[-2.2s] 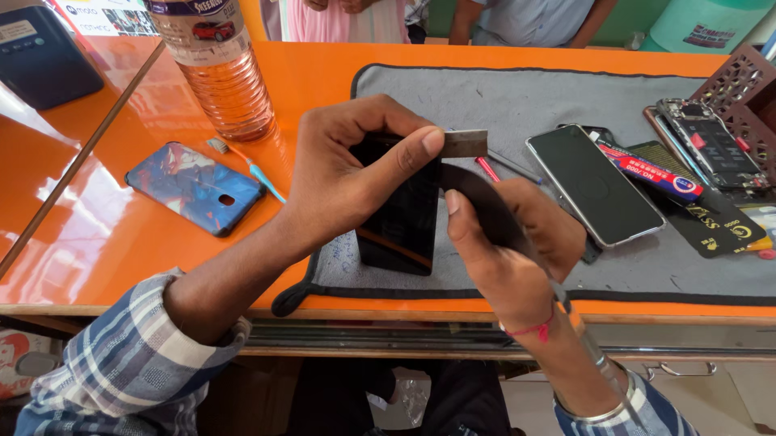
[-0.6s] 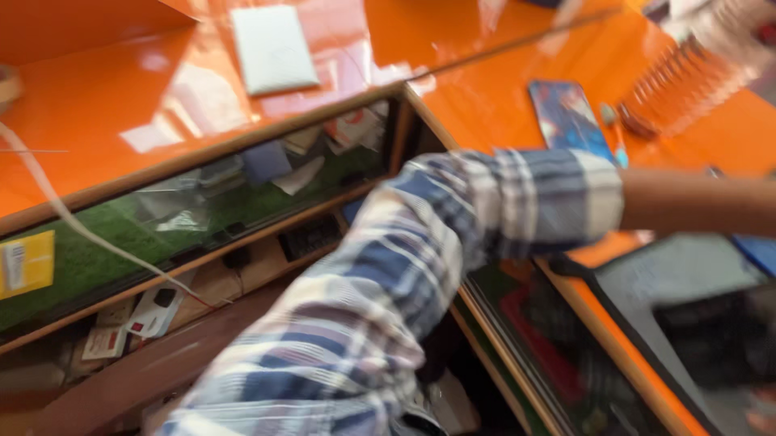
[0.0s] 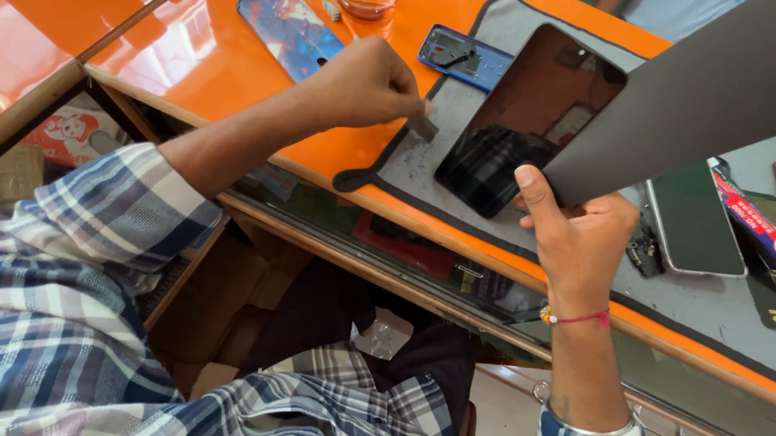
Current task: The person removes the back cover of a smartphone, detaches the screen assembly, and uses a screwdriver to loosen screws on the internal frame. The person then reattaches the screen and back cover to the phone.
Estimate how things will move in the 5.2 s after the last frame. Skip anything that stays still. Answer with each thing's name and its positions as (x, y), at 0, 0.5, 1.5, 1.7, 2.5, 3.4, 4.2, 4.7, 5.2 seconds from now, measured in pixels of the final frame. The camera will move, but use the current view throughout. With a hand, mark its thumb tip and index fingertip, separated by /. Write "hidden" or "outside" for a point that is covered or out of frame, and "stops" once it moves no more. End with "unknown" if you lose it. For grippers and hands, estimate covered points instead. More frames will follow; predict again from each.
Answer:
smartphone body frame with battery: (531, 124) (530, 129) (549, 122) (556, 120) (551, 122) (543, 129) (568, 127) (553, 133) (545, 138)
black phone screen assembly: (530, 121) (527, 128) (546, 121) (553, 119) (548, 122) (539, 128) (547, 121) (532, 133) (524, 140)
flexible black plastic sheet: (679, 103) (718, 85) (693, 132) (688, 144) (643, 168) (617, 211) (654, 205) (654, 222) (658, 225)
phone circuit board: hidden hidden hidden hidden hidden hidden (601, 137) (590, 143) (583, 148)
left hand: (426, 109)/(407, 110) (532, 76)/outside (542, 131)/(601, 66) (537, 135)/(594, 68) (563, 119)/(585, 66) (526, 130)/(574, 78) (551, 145)/(580, 71) (536, 154)/(563, 74) (524, 162)/(549, 79)
right hand: (524, 168)/(531, 182) (512, 170)/(525, 180) (535, 167)/(556, 152) (522, 187)/(560, 142) (498, 206)/(526, 163) (511, 213)/(529, 181) (516, 221)/(529, 214) (524, 230)/(520, 229) (534, 233)/(529, 224)

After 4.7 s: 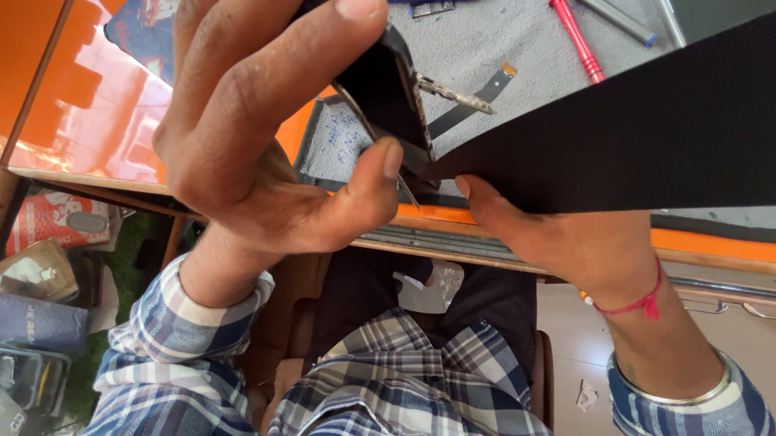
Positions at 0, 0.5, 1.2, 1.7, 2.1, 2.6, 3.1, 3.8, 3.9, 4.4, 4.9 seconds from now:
smartphone body frame with battery: (393, 103) (393, 110) (408, 86) (401, 88) (411, 34) (379, 49) (362, 79) (378, 74) (379, 78) (362, 90) (390, 68)
black phone screen assembly: (361, 119) (361, 128) (376, 101) (368, 107) (358, 87) (323, 88) (292, 107) (319, 121) (318, 120) (301, 120) (297, 101)
flexible black plastic sheet: (630, 139) (637, 144) (522, 198) (603, 263) (706, 91) (677, 8) (561, 97) (475, 77) stops
phone circuit board: (456, 96) (455, 101) (467, 72) (457, 73) (460, 36) (430, 31) (418, 36) (464, 48) (466, 46) (466, 28) (483, 7)
left hand: (394, 136)/(350, 12) (387, 148)/(343, 24) (401, 119)/outside (397, 115)/outside (379, 74)/outside (372, 41)/outside (327, 70)/outside (316, 104)/outside (308, 98)/outside (267, 63)/outside (227, 30)/outside
right hand: (474, 188)/(468, 191) (486, 190)/(474, 182) (462, 196)/(483, 181) (480, 187)/(504, 180) (512, 130)/(536, 119) (507, 122)/(531, 72) (504, 81)/(594, 7) (369, 104)/(425, 132) (367, 107)/(419, 131) (371, 101)/(422, 121) (386, 85)/(442, 126)

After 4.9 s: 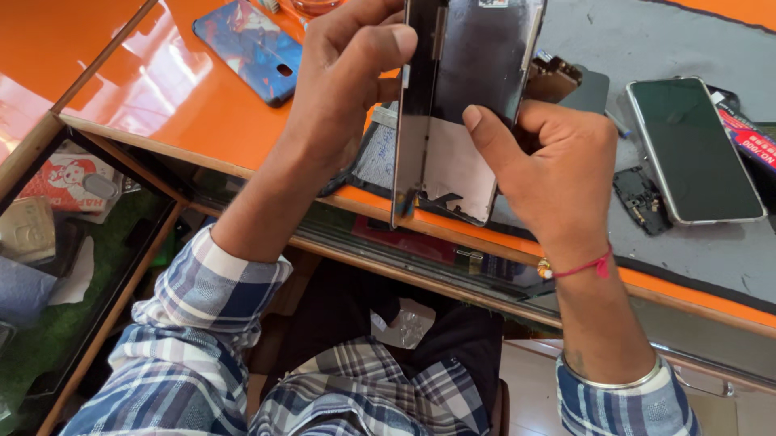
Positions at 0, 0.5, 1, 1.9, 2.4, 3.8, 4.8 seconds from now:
smartphone body frame with battery: (475, 103) (476, 99) (483, 91) (464, 68) (471, 84) (468, 84) (515, 89)
black phone screen assembly: (415, 103) (400, 97) (427, 99) (463, 55) (471, 81) (468, 81) (515, 89)
left hand: (399, 41)/outside (362, 15)/(373, 41) (428, 12)/(451, 21) outside outside outside outside
right hand: (472, 113)/(498, 155) (479, 108)/(490, 148) (481, 102)/(495, 147) (507, 44)/(486, 68) outside outside (346, 67)/(369, 55)

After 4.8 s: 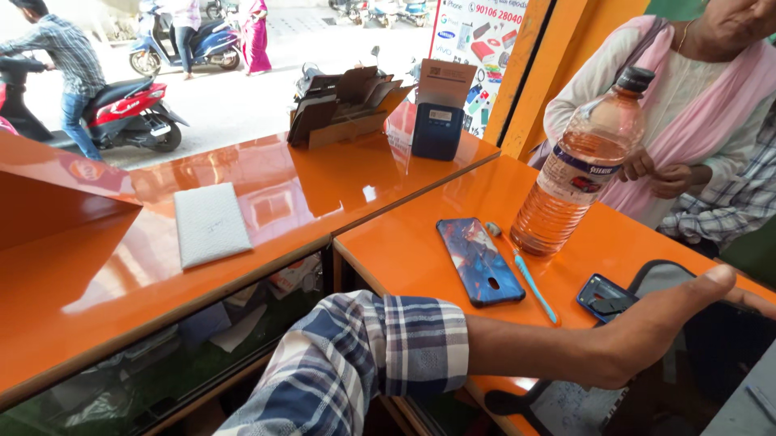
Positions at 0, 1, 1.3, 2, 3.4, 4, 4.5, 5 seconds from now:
smartphone body frame with battery: (685, 381) (703, 415) (701, 423) hidden outside (681, 409) (706, 414) (684, 407)
black phone screen assembly: (685, 381) (703, 418) (701, 426) hidden outside (680, 415) (705, 420) (679, 415)
flexible black plastic sheet: (749, 406) outside outside (680, 430) (594, 347) (556, 288) (590, 283) (578, 301)
left hand: (716, 277)/(758, 322) (711, 322)/outside (749, 419)/(772, 366) (687, 429)/(740, 369) outside/(718, 427) outside/(719, 409) (654, 364)/(643, 341) (653, 364)/(640, 341)
right hand: (523, 285)/(542, 284) outside outside (760, 382)/(730, 340) (708, 401)/(706, 362) (743, 401)/(757, 393) (768, 404)/(754, 384) (713, 373)/(719, 352)

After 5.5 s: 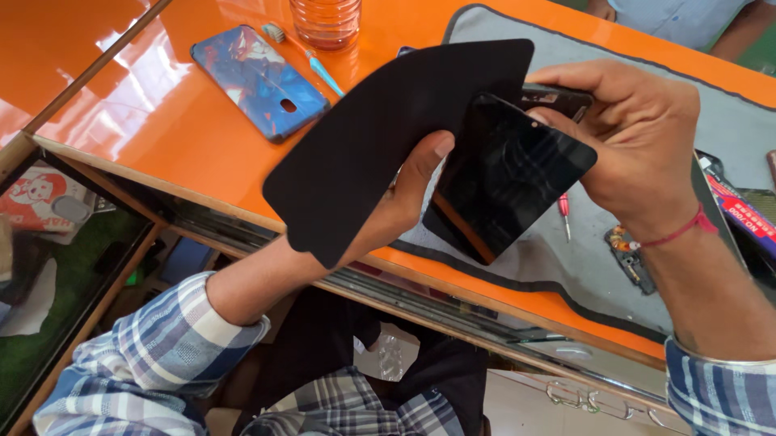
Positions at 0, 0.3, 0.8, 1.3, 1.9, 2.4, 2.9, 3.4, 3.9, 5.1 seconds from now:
smartphone body frame with battery: (512, 167) (513, 162) (515, 158) (518, 153) (523, 152) (524, 153) (516, 159) (511, 160) (509, 148) (486, 145)
black phone screen assembly: (509, 177) (512, 172) (513, 170) (518, 166) (529, 168) (527, 168) (517, 175) (512, 178) (504, 164) (681, 165)
flexible black plastic sheet: (382, 133) (374, 167) (382, 181) (387, 195) (370, 194) (249, 122) (205, 89) (231, 127) stops
left hand: (459, 156)/(443, 129) (446, 164)/(441, 138) (438, 174)/(439, 145) (428, 193)/(434, 170) (426, 194)/(424, 179) (316, 188)/(304, 150) (222, 123)/(183, 139) (285, 125)/(274, 125) (476, 154)/(455, 157) (465, 145)/(459, 148)
right hand: (531, 118)/(534, 84) (534, 111)/(536, 80) (536, 107)/(539, 78) (538, 102)/(542, 79) (544, 96)/(557, 74) (559, 94)/(563, 72) (554, 97)/(560, 68) (554, 100)/(558, 69) (552, 82)/(574, 36) (700, 182)/(688, 138)

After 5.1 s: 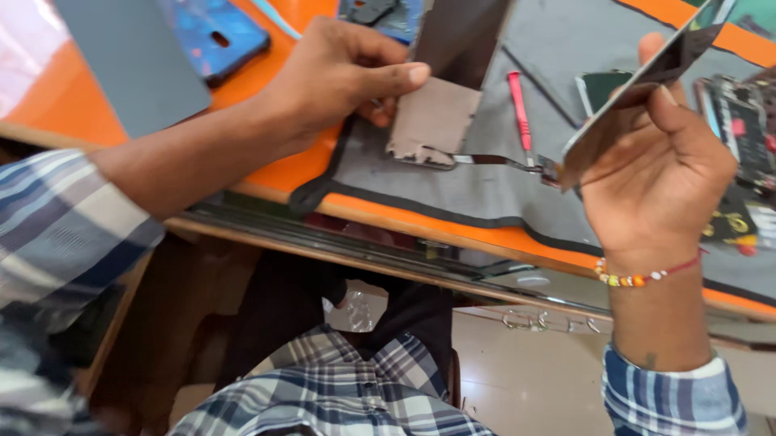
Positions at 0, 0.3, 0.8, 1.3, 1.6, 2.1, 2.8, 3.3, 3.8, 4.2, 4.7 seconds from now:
smartphone body frame with battery: (446, 75) (452, 70) (469, 60) (445, 37) (447, 42) (467, 45) (441, 128) (370, 230) (371, 217) (376, 223) (397, 252)
black phone screen assembly: (643, 91) (662, 113) (374, 200) (673, 120) (560, 154) (550, 146) (553, 138) stops
phone circuit board: hidden hidden hidden hidden hidden hidden (544, 134) (373, 291) (355, 252) (353, 243) (410, 183)
left hand: (423, 76)/(418, 81) (423, 76)/(415, 84) (431, 75)/(419, 70) (417, 58)/(410, 55) (417, 56)/(409, 61) (423, 55)/(423, 75) (416, 133)/(442, 108) (369, 269)/(395, 147) (402, 291)/(366, 154) (389, 269)/(388, 162) (411, 259)/(435, 206)
right hand: (664, 101)/(653, 55) (699, 118)/(697, 67) (437, 214)/(492, 145) (716, 93)/(710, 65) (566, 142)/(590, 102) (544, 115)/(554, 91) (481, 210)/(494, 128) (431, 240)/(465, 191) (434, 245)/(451, 195) (383, 334)/(402, 244) (415, 170)/(429, 141)

